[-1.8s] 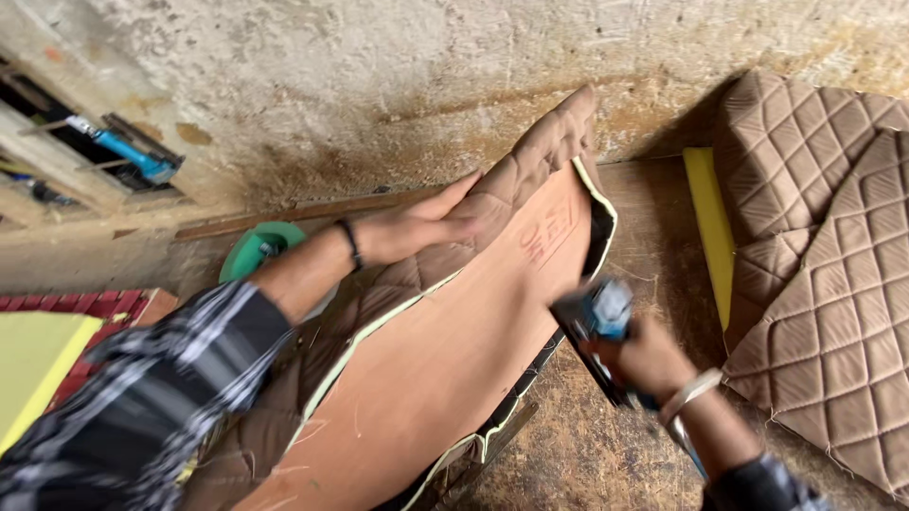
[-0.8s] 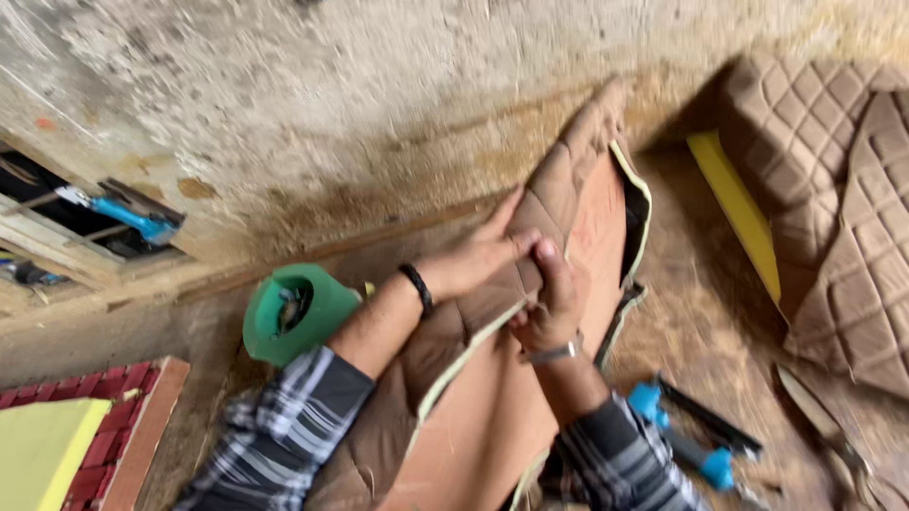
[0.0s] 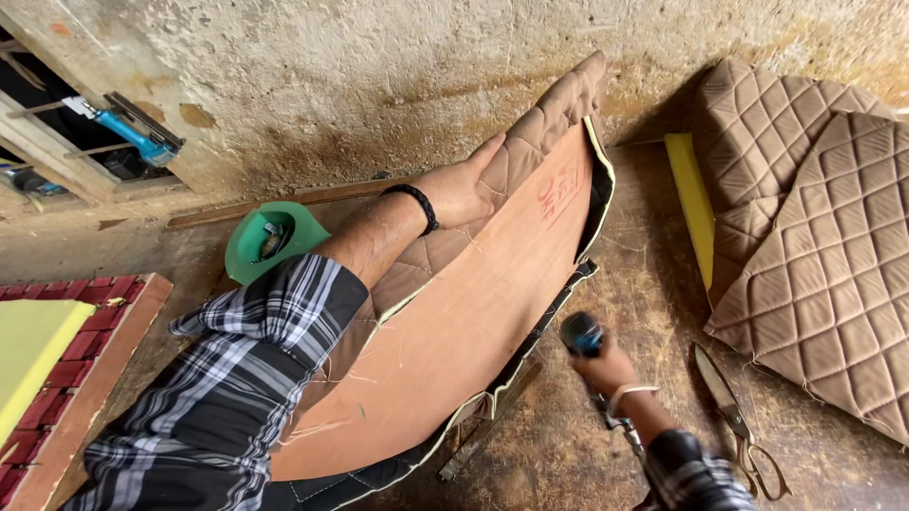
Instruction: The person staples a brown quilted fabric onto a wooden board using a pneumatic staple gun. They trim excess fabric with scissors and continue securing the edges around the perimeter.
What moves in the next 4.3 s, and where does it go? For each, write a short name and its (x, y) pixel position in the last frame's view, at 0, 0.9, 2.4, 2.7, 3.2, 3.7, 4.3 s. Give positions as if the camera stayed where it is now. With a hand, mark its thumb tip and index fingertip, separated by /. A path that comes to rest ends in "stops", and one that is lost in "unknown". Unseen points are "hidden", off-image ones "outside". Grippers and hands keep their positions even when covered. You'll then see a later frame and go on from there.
wooden board with brown quilted cover: (454, 305) (458, 306) (412, 299) (423, 310) (416, 316) (399, 323) (404, 311)
blue pneumatic staple gun: (589, 352) (576, 247) (597, 404) (578, 402) (500, 274) (445, 323) (407, 394)
left hand: (491, 211)/(499, 126) (490, 258)/(488, 132) (389, 268)/(391, 188) (398, 278)/(402, 198) (403, 287)/(405, 203) (378, 325)/(378, 225) (321, 341)/(320, 268)
right hand: (573, 367)/(590, 346) (549, 266)/(556, 256) (508, 388)/(520, 380) (571, 418)/(592, 385) (501, 291)/(507, 282) (459, 357)/(466, 334) (423, 410)/(428, 368)

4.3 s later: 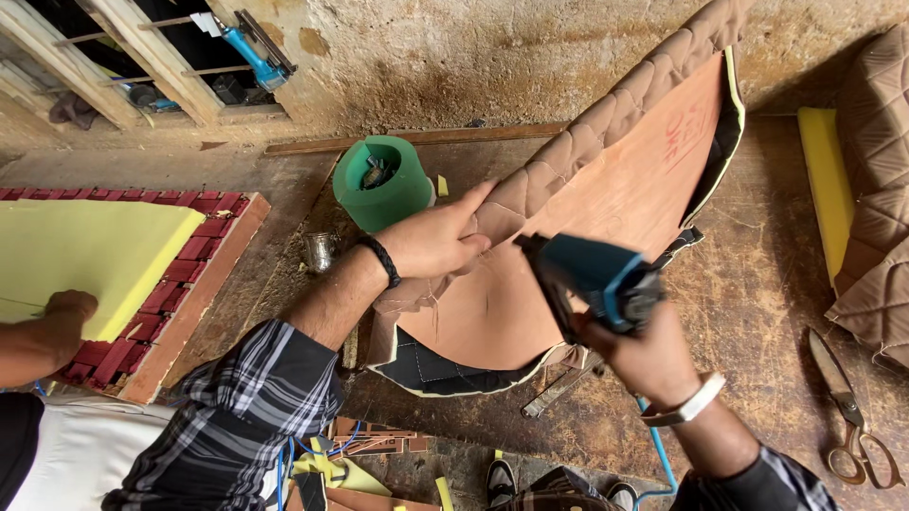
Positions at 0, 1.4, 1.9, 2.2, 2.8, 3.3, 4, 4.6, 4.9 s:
wooden board with brown quilted cover: (568, 227) (555, 247) (543, 249) (514, 126) (588, 202) (600, 230) (565, 222) (574, 218) (592, 212)
blue pneumatic staple gun: (594, 291) (685, 387) (668, 396) stops
left hand: (484, 243)/(487, 178) (469, 280)/(475, 182) (387, 285)/(394, 246) (367, 368)/(351, 356) (419, 269)/(416, 256) (428, 295)/(446, 237) (442, 268)/(447, 228) (413, 252)/(433, 205) (457, 242)/(462, 222)
right hand: (578, 323)/(584, 286) (670, 368)/(667, 336) (532, 202)/(528, 148) (651, 80)/(680, 28) (665, 263)/(648, 272) (480, 281)/(469, 212) (490, 260)/(482, 272) (453, 258)/(457, 292) (460, 287)/(458, 295)

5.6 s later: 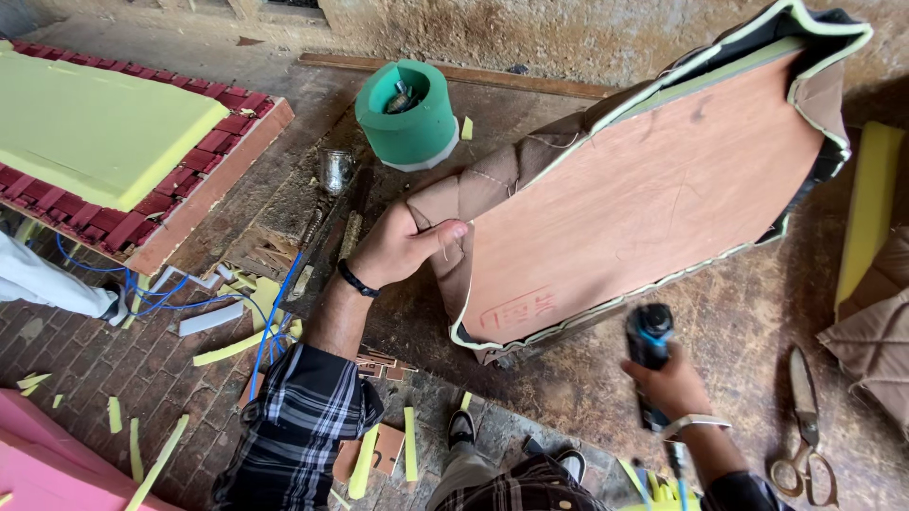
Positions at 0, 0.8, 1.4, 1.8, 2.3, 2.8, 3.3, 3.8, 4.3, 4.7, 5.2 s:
wooden board with brown quilted cover: (632, 199) (582, 231) (602, 219) (638, 216) (692, 209) (752, 217) (745, 192) (742, 154) (756, 126) (755, 122) (747, 128)
blue pneumatic staple gun: (653, 358) (524, 311) (633, 353) (670, 398) (643, 398) stops
large metal scissors: (805, 426) (805, 426) (805, 426) (805, 426) (805, 426) (809, 447) (758, 422) (690, 228) (700, 185) (683, 189) (755, 154)
left hand: (461, 231)/(471, 202) (452, 247)/(467, 177) (413, 215)/(477, 169) (650, 82)/(629, 145) (847, 51)/(805, 98) (842, 124)/(897, 80) (825, 83)/(894, 66) (786, 46)/(823, 53) (785, 39)/(816, 47) (785, 33)/(811, 37) (827, 28)/(831, 16)
right hand: (633, 374)/(654, 364) (485, 357)/(505, 310) (610, 374)/(629, 353) (667, 397)/(671, 374) (735, 194)/(751, 166) (803, 497)/(825, 487) (741, 448)/(746, 462) (746, 282)/(675, 294) (732, 233)/(689, 256) (705, 238)/(680, 263) (751, 186)/(785, 192)

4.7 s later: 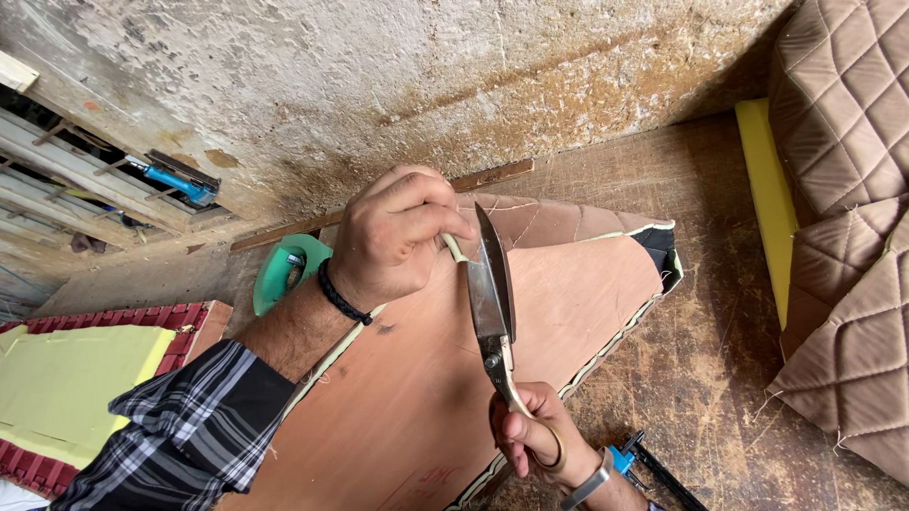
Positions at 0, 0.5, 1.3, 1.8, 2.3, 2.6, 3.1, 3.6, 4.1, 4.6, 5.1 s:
wooden board with brown quilted cover: (440, 355) (437, 362) (443, 377) (450, 370) (447, 388) (452, 409) (452, 394) (461, 388) (467, 403) (467, 406) (451, 429)
blue pneumatic staple gun: (636, 476) (636, 476) (636, 476) (636, 476) (636, 476) (636, 476) (642, 486) (648, 498) (653, 407) (653, 316) (625, 384)
large metal scissors: (497, 341) (566, 263) (553, 268) (660, 337) (693, 423) (696, 430) (699, 443) stops
small fabric offcut: hidden hidden (475, 233) (368, 128) hidden hidden hidden hidden hidden hidden hidden
left hand: (445, 220)/(463, 226) (481, 202)/(478, 189) (460, 204)/(469, 220) (394, 153)/(426, 159) (480, 218)/(512, 205) (520, 242)/(552, 213) (524, 261)/(526, 211) (521, 266)/(520, 201) (542, 267)/(535, 200) (549, 280)/(537, 206) (505, 330)/(504, 225)
right hand: (517, 420)/(518, 438) (566, 313)/(613, 299) (549, 317)/(611, 324) (644, 394)/(671, 404) (677, 455)/(693, 444) (553, 266)/(533, 296) (529, 283)/(523, 312) (616, 499)/(649, 474) (640, 444)/(647, 381) (626, 330)/(630, 295) (619, 407)/(633, 397)

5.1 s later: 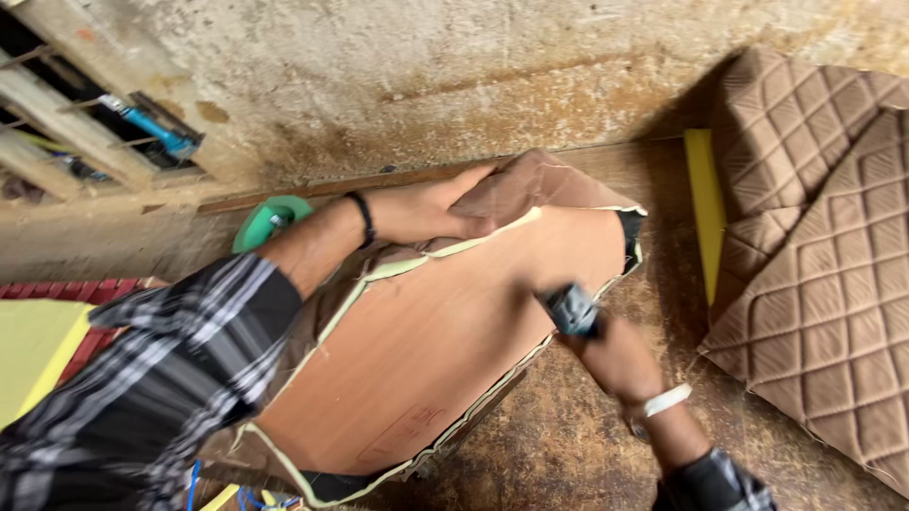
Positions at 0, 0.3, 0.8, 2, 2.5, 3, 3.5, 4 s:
wooden board with brown quilted cover: (433, 326) (407, 335) (352, 355) (398, 352) (402, 349) (381, 308) (373, 316) (384, 311)
blue pneumatic staple gun: (572, 315) (555, 410) (491, 489) (558, 283) (494, 316) (557, 419) (499, 470) (499, 470)
left hand: (489, 232)/(487, 166) (395, 221)/(435, 213) (417, 213)/(464, 176) (457, 255)/(474, 169) (448, 291)/(472, 165) (286, 267)/(323, 229) (293, 242)/(359, 265) (347, 270)/(371, 225)
right hand: (566, 340)/(577, 335) (524, 419)/(537, 383) (455, 242)/(431, 258) (555, 286)/(561, 264) (507, 318)/(515, 289) (535, 431)/(549, 397) (345, 257)/(335, 295) (367, 275)/(356, 303)

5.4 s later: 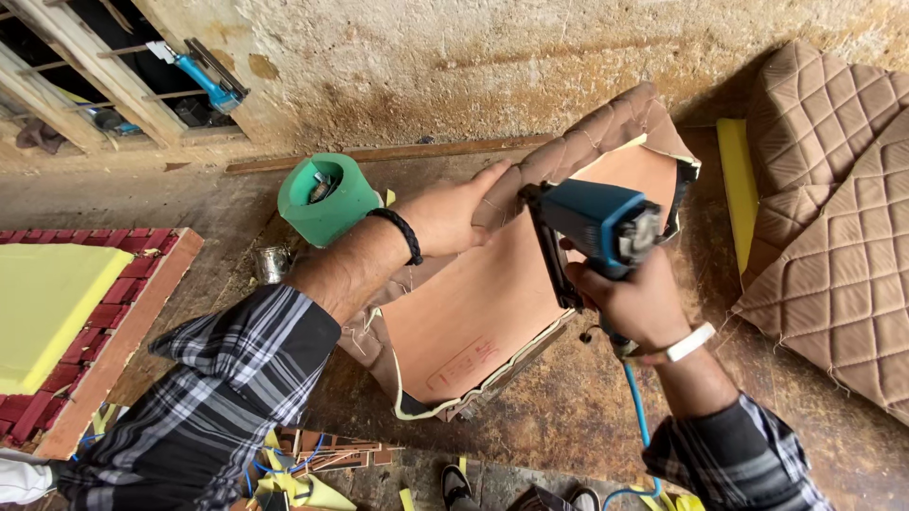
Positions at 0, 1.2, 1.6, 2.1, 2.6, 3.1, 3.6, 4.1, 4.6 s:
wooden board with brown quilted cover: (511, 263) (485, 255) (462, 244) (452, 246) (449, 281) (457, 315) (364, 243) (364, 274) (402, 274)
blue pneumatic staple gun: (594, 238) (412, 326) (376, 324) (604, 386) (629, 397) stops
left hand: (483, 239)/(502, 149) (373, 237)/(408, 206) (336, 204)/(395, 209) (262, 235)/(316, 221) (270, 297)/(296, 291) (292, 361)/(304, 351) (281, 223)/(224, 160) (356, 155)/(394, 83) (439, 98)/(456, 105)
right hand: (576, 265)/(582, 237) (449, 345)/(459, 296) (433, 360)/(440, 334) (594, 401)/(608, 360) (578, 399)/(586, 387) (550, 371)/(555, 396) (447, 314)/(429, 323) (482, 230)/(444, 238) (492, 121)/(473, 160)

